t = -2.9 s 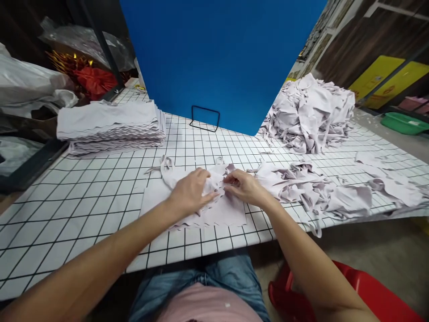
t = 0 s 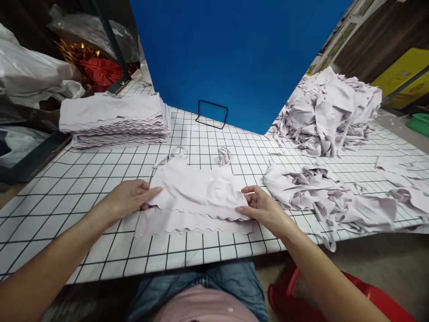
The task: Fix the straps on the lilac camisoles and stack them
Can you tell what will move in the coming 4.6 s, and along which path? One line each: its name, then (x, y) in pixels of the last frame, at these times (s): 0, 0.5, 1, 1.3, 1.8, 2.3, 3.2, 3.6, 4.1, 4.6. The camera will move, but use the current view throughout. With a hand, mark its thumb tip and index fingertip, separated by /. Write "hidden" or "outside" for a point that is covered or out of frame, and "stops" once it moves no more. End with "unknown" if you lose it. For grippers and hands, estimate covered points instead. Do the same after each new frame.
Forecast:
lilac camisole: (198, 190) (196, 187) (201, 157) (198, 188) (195, 202) (194, 204) (197, 201) (196, 201) (199, 204) (200, 203)
left hand: (164, 193)/(151, 198) (156, 181)/(149, 186) (155, 160)/(152, 170) (156, 185)/(152, 195) (150, 205)/(133, 223) (145, 213)/(124, 227) (237, 199)/(239, 182) (236, 195)/(239, 184) (238, 177)/(236, 180) (232, 176)/(227, 183)
right hand: (237, 208)/(242, 194) (238, 186)/(239, 178) (248, 166)/(251, 163) (248, 194)/(252, 185) (247, 217)/(251, 207) (249, 223)/(247, 218) (230, 146)/(233, 149) (263, 149)/(252, 152) (264, 157)/(235, 150) (235, 169)/(224, 166)

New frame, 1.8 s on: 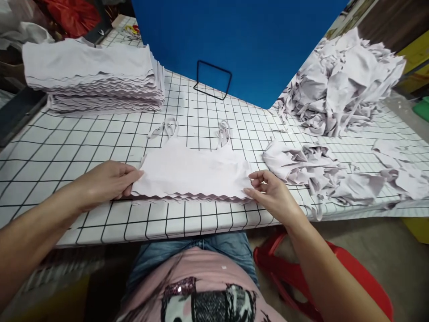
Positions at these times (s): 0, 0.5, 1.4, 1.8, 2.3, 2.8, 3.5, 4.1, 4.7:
left hand: (146, 175)/(129, 191) (140, 183)/(120, 195) (235, 172)/(238, 156) (235, 169)/(238, 158) (239, 149)/(236, 152) (233, 147)/(227, 155) (224, 152)/(224, 157) (218, 164)/(216, 163) (218, 164)/(216, 168)
right hand: (245, 188)/(249, 180) (246, 194)/(244, 190) (231, 117)/(234, 121) (270, 116)/(257, 121) (272, 124)/(239, 117) (236, 139)/(225, 136) (226, 149)/(227, 150) (229, 151)/(229, 153) (220, 158)/(222, 162)

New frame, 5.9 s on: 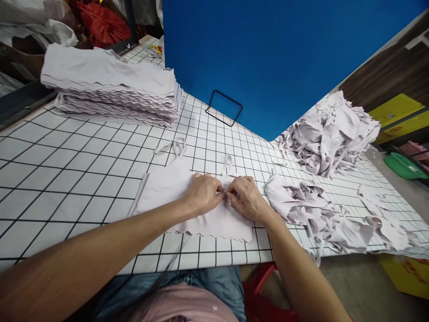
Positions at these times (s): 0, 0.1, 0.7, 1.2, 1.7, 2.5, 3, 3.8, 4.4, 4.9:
lilac camisole: (198, 210) (199, 211) (198, 207) (198, 209) (197, 208) (197, 208) (195, 205) (199, 200) (201, 207) (194, 200)
left hand: (224, 193)/(222, 197) (224, 193)/(223, 197) (225, 192)/(222, 197) (224, 193)/(221, 197) (223, 193)/(222, 198) (219, 193)/(220, 199) (226, 193)/(225, 195) (224, 193)/(226, 182) (225, 189)/(227, 182) (178, 174)/(188, 167)
right hand: (230, 193)/(230, 195) (231, 193)/(230, 196) (233, 190)/(233, 192) (229, 192)/(230, 195) (231, 192)/(230, 195) (231, 192)/(231, 199) (240, 202)/(242, 195) (234, 154)/(237, 158) (239, 150)/(237, 150) (188, 149)/(186, 149)

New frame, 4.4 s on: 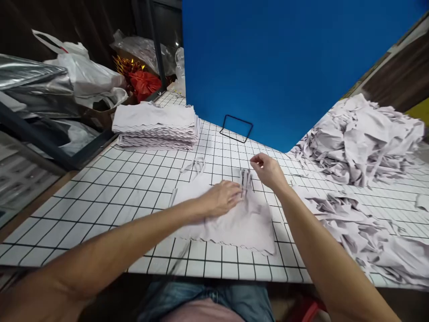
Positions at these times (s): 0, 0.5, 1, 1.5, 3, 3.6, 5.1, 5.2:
lilac camisole: (221, 217) (215, 212) (209, 215) stops
left hand: (242, 200)/(243, 194) (200, 188)/(208, 181) (199, 189)/(208, 181) (199, 189)/(208, 181) (210, 183)/(204, 189) (201, 179)/(199, 177) (202, 180)/(200, 182) (201, 180)/(200, 181)
right hand: (253, 163)/(251, 163) (207, 166)/(205, 166) (218, 212)/(226, 212) (208, 181)/(211, 181) (213, 170)/(212, 150) (217, 164)/(212, 159) (232, 224)/(233, 229) (224, 207)/(227, 214)

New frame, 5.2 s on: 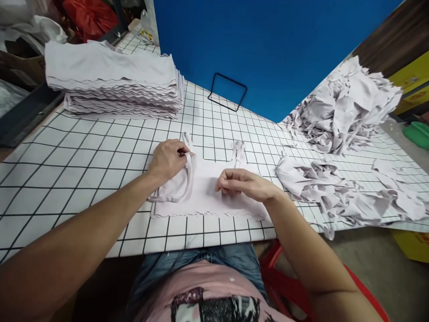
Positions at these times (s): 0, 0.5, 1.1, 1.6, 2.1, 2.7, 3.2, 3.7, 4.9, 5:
lilac camisole: (206, 190) (197, 190) (199, 187) (200, 186) (202, 180) (202, 181) (197, 182) (198, 181) (194, 184) (194, 184)
left hand: (192, 154)/(191, 156) (189, 153)/(188, 156) (189, 153)/(187, 155) (181, 142)/(182, 146) (191, 147)/(185, 134) (200, 161)/(201, 165) (195, 165)/(195, 167) (200, 169)/(198, 172) (200, 169)/(195, 174) (200, 170)/(195, 174)
right hand: (223, 182)/(225, 189) (181, 174)/(201, 173) (224, 206)/(214, 209) (205, 176)/(212, 179) (206, 151)/(212, 159) (209, 150)/(213, 152) (201, 161)/(201, 163) (199, 162)/(201, 166) stops

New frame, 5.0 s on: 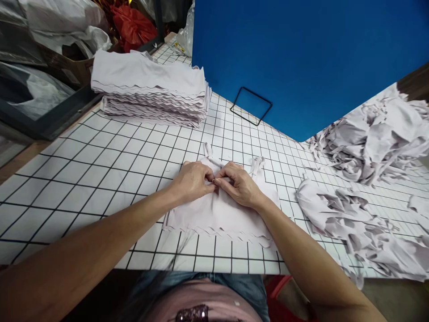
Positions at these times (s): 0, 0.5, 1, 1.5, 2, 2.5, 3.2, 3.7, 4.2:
lilac camisole: (220, 209) (223, 210) (226, 211) (239, 222) (242, 224) (270, 254) stops
lilac camisole: (327, 210) (327, 210) (327, 210) (327, 210) (327, 210) (327, 210) (418, 222) (259, 224) (265, 231)
left hand: (217, 184)/(211, 188) (216, 185)/(214, 188) (213, 178)/(208, 174) (213, 156)/(212, 156) (203, 139)/(198, 142) (179, 194)/(187, 182) (322, 222)/(308, 178) (238, 192)/(228, 191) (267, 223)/(264, 223)
right hand: (217, 180)/(219, 184) (220, 183)/(223, 190) (231, 182)/(228, 162) (236, 223)/(231, 196) (237, 228)/(232, 197) (251, 236)/(244, 207) outside (323, 193)/(315, 195) (291, 240)/(285, 240)

